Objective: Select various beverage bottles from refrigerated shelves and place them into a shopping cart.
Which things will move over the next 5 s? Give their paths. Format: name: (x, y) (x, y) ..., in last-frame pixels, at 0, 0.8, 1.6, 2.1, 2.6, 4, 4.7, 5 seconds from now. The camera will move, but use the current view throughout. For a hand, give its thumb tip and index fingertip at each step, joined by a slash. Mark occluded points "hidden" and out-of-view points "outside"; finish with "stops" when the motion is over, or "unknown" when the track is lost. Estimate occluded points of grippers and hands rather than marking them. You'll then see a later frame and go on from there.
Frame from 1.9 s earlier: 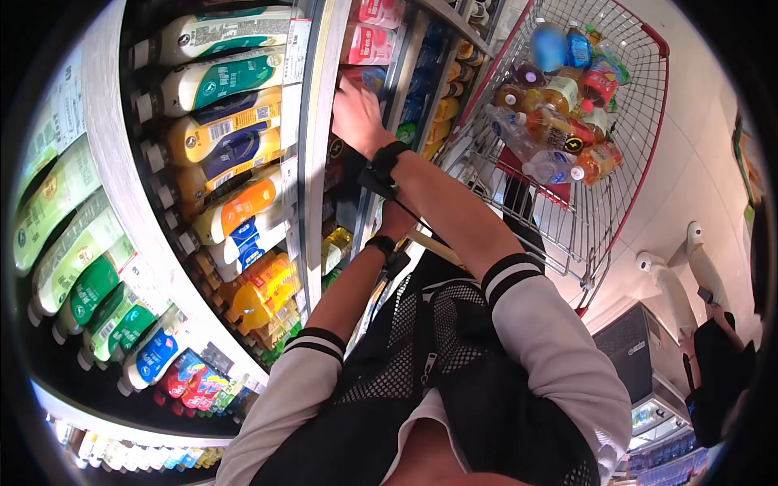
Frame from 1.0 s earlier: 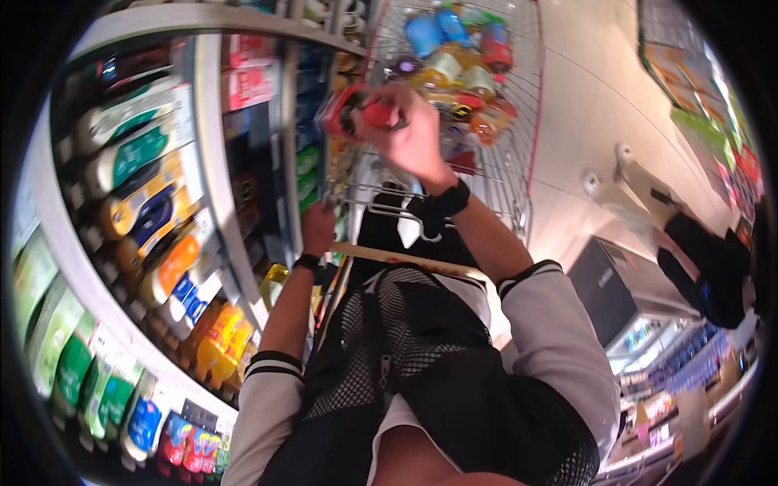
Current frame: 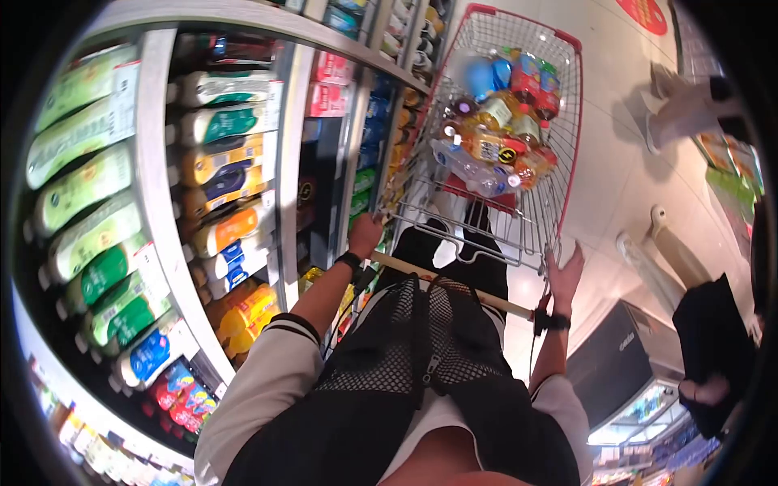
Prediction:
red-trimmed wire shopping cart: (492, 158) (497, 135) (474, 98) (462, 104) (475, 133) (472, 100) (480, 110) (479, 111)
pink-label bottle with pink cap: (327, 100) (327, 100) (327, 100) (327, 100) (327, 96) (490, 75) (514, 53) (514, 53)
left hand: (381, 211)/(374, 221) (380, 185)/(374, 197) (374, 151)/(366, 162) (374, 154)/(368, 164) (373, 170)/(364, 159) (374, 151)/(369, 162) (374, 150)/(368, 161) (379, 159)/(372, 158)
right hand: (551, 248)/(577, 237) (563, 237)/(551, 248) (556, 189)/(548, 204) (554, 188)/(567, 189) (322, 121)/(308, 98) (463, 64)/(471, 57) (429, 85)/(427, 79) (310, 87)/(307, 76)

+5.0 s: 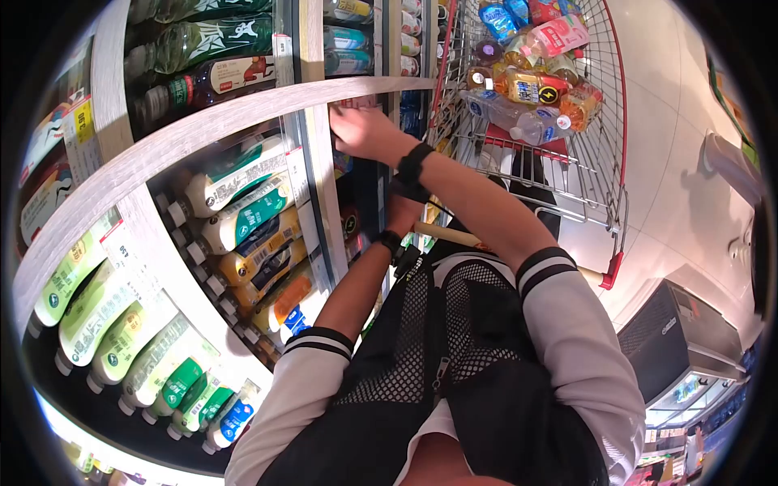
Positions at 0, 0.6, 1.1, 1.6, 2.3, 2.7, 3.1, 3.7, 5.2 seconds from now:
red-trimmed wire shopping cart: (531, 118) (532, 111) (526, 107) (530, 108) (537, 107) (544, 105) (546, 57) (549, 14) (554, 25)
pink-label bottle with pink cap: (355, 106) (352, 117) (514, 91) (583, 74) outside stops
clear bottle with teal label: (348, 63) (348, 63) (348, 63) (348, 63) (348, 63) (348, 63) (348, 63) (348, 63) (342, 39)
left hand: (426, 183)/(418, 179) (425, 188)/(421, 184) (421, 173)/(414, 185) (419, 173)/(413, 185) (421, 194)/(423, 203) (427, 193)/(423, 206) (435, 154)/(428, 171) (442, 102)/(434, 119) (465, 120)/(457, 118)
right hand: (333, 127)/(326, 114) (346, 137)/(349, 129) (507, 89)/(513, 72) (584, 91)/(580, 74) (613, 221)/(616, 239) (621, 216)/(625, 235) (641, 161)/(647, 189) (653, 115)/(660, 141) (332, 70)/(327, 47)

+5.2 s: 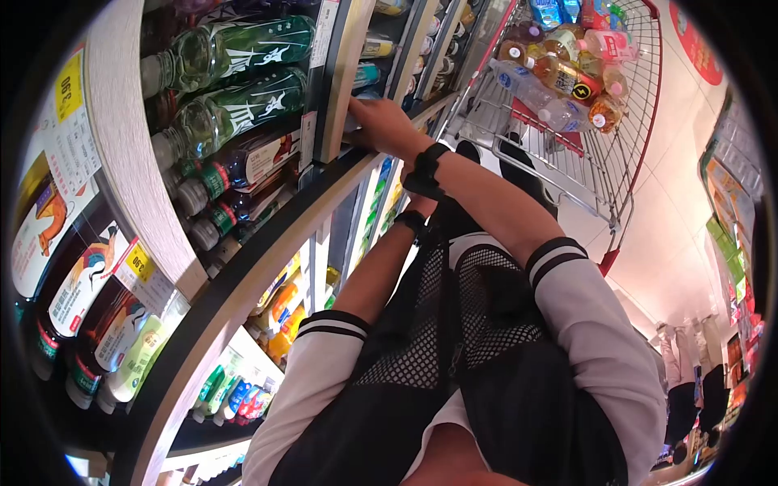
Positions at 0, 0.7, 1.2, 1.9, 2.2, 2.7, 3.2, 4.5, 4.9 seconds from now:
red-trimmed wire shopping cart: (562, 107) (572, 98) (567, 90) (561, 98) (570, 94) stops
clear bottle with teal label: (362, 102) (579, 78) (577, 65) (539, 41) stops
clear bottle with teal label: (366, 75) (366, 75) (366, 75) (370, 70) (418, 87) (599, 65) (600, 74) stops
clear bottle with yellow-gray label: (376, 46) (376, 46) (376, 46) (376, 46) (376, 46) (376, 46) (370, 45) (624, 72) (626, 56)
left hand: (446, 171)/(439, 161) (439, 148)/(433, 155) (437, 146)/(430, 158) (450, 162)/(430, 150) (436, 148)/(431, 155) stops
right hand: (346, 131)/(345, 104) (578, 75)/(597, 66) (562, 77)/(572, 66) (341, 97)/(342, 75) (423, 95)/(442, 69) (590, 72)/(599, 63) (378, 57)/(379, 28) (619, 73)/(632, 65) (598, 59)/(605, 53)

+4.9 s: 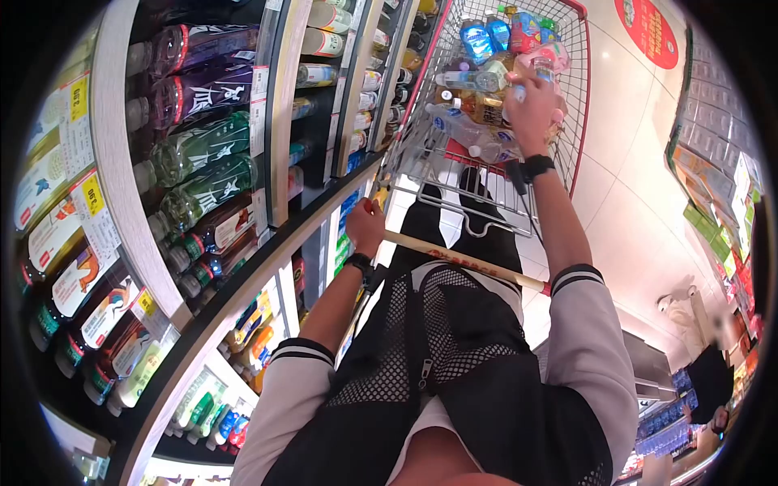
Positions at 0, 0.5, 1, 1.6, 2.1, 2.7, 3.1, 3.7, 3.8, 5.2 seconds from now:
red-trimmed wire shopping cart: (492, 124) (490, 127) (499, 140) (513, 137) (510, 166) (502, 171) (493, 164) (493, 202) (491, 193) (544, 178)
clear bottle with yellow-gray label: (316, 75) (309, 77) (401, 117) (566, 173) (515, 258) stops
left hand: (377, 199)/(372, 206) (375, 198)/(371, 207) (375, 198)/(370, 205) (376, 197)/(369, 203) (376, 181)/(371, 181) (384, 177)/(388, 181) (384, 177)/(387, 176) (381, 231)/(381, 228) (380, 223)/(381, 221) (422, 209)/(420, 207)
right hand: (509, 86)/(517, 78) (301, 92)/(307, 65) (407, 139)/(420, 111) (544, 197)/(556, 182) (552, 266)/(549, 262) (555, 262)/(563, 255) (551, 275)/(560, 266) (542, 280)/(546, 276) (537, 278)/(542, 274) (572, 289)/(571, 279)

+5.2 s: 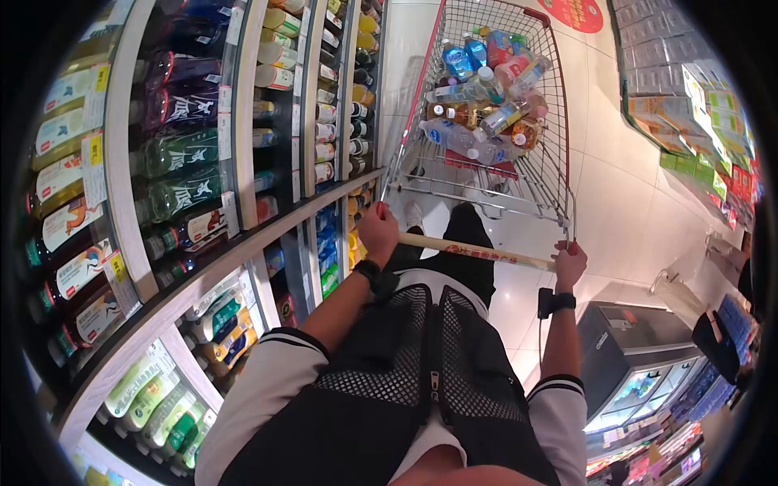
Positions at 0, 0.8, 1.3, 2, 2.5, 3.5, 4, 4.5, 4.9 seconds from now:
red-trimmed wire shopping cart: (484, 131) (508, 86) (497, 49) (473, 16) (465, 13) (459, 9) stops
pale drink bottle with white cap: (275, 78) (275, 78) (275, 78) (275, 78) (275, 78) (290, 101) (285, 96) (281, 91) (281, 80)
pale drink bottle with white cap: (277, 56) (277, 56) (277, 56) (277, 56) (277, 56) (277, 56) (280, 55) (284, 44) outside
left hand: (386, 206)/(384, 206) (420, 152)/(416, 157) (403, 101)/(401, 108) (369, 40)/(368, 46) (372, 52)/(372, 57) (289, 76)/(282, 86) (272, 90)/(262, 93) (286, 67)/(278, 76) (288, 58)/(277, 69)
right hand: (564, 249)/(560, 240) (599, 190)/(597, 184) (592, 152)/(592, 148) (565, 96)/(569, 95) (570, 85)/(573, 85) (304, 30)/(290, 10) (275, 62)/(273, 50) (286, 50)/(284, 31) outside

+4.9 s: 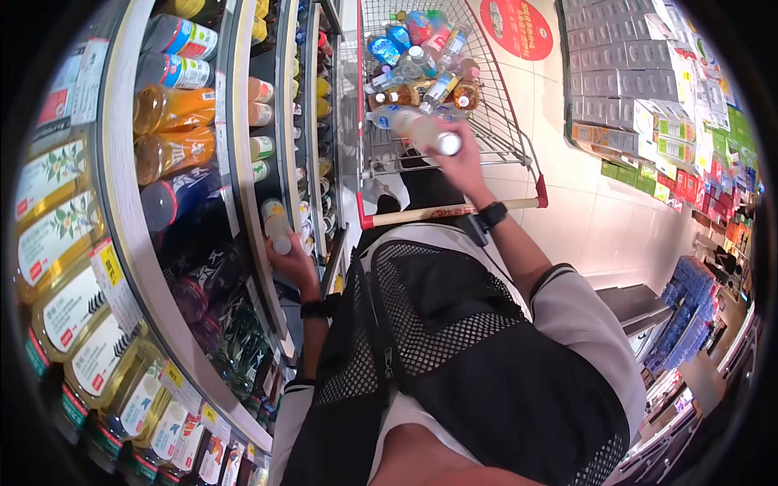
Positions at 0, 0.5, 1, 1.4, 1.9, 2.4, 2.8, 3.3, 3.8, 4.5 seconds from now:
red-trimmed wire shopping cart: (435, 107) (435, 107) (435, 107) (435, 107) (431, 114) (431, 124) (431, 127) (432, 126) (433, 127) (430, 116)
pale drink bottle with white cap: (277, 226) (308, 192) (411, 115) (385, 131) (396, 121) stops
pale drink bottle with white cap: (425, 131) (494, 126) (486, 123) (480, 123) (477, 116) (484, 123) (484, 123) (484, 123) (484, 123) hidden
pair of pale green-label bottles: (260, 158) (260, 158) (260, 158) (260, 158) (260, 158) (253, 161) (253, 151) (251, 165) (267, 143) (458, 97)
left hand: (290, 224)/(279, 229) (321, 198)/(302, 204) (422, 114)/(406, 103) (410, 127)/(402, 128) (363, 176)/(348, 172) (372, 185)/(361, 183) (370, 166)/(361, 178) (369, 170)/(360, 179) (367, 177)/(355, 179) (364, 170)/(357, 178)
right hand: (409, 151)/(426, 131) (491, 126)/(507, 119) (497, 129)/(497, 126) (491, 129)/(488, 127) (470, 124)/(472, 120) (264, 176)/(255, 134) (239, 179)/(231, 133) (250, 183)/(246, 146) (263, 147)/(275, 118) (454, 100)/(453, 75)

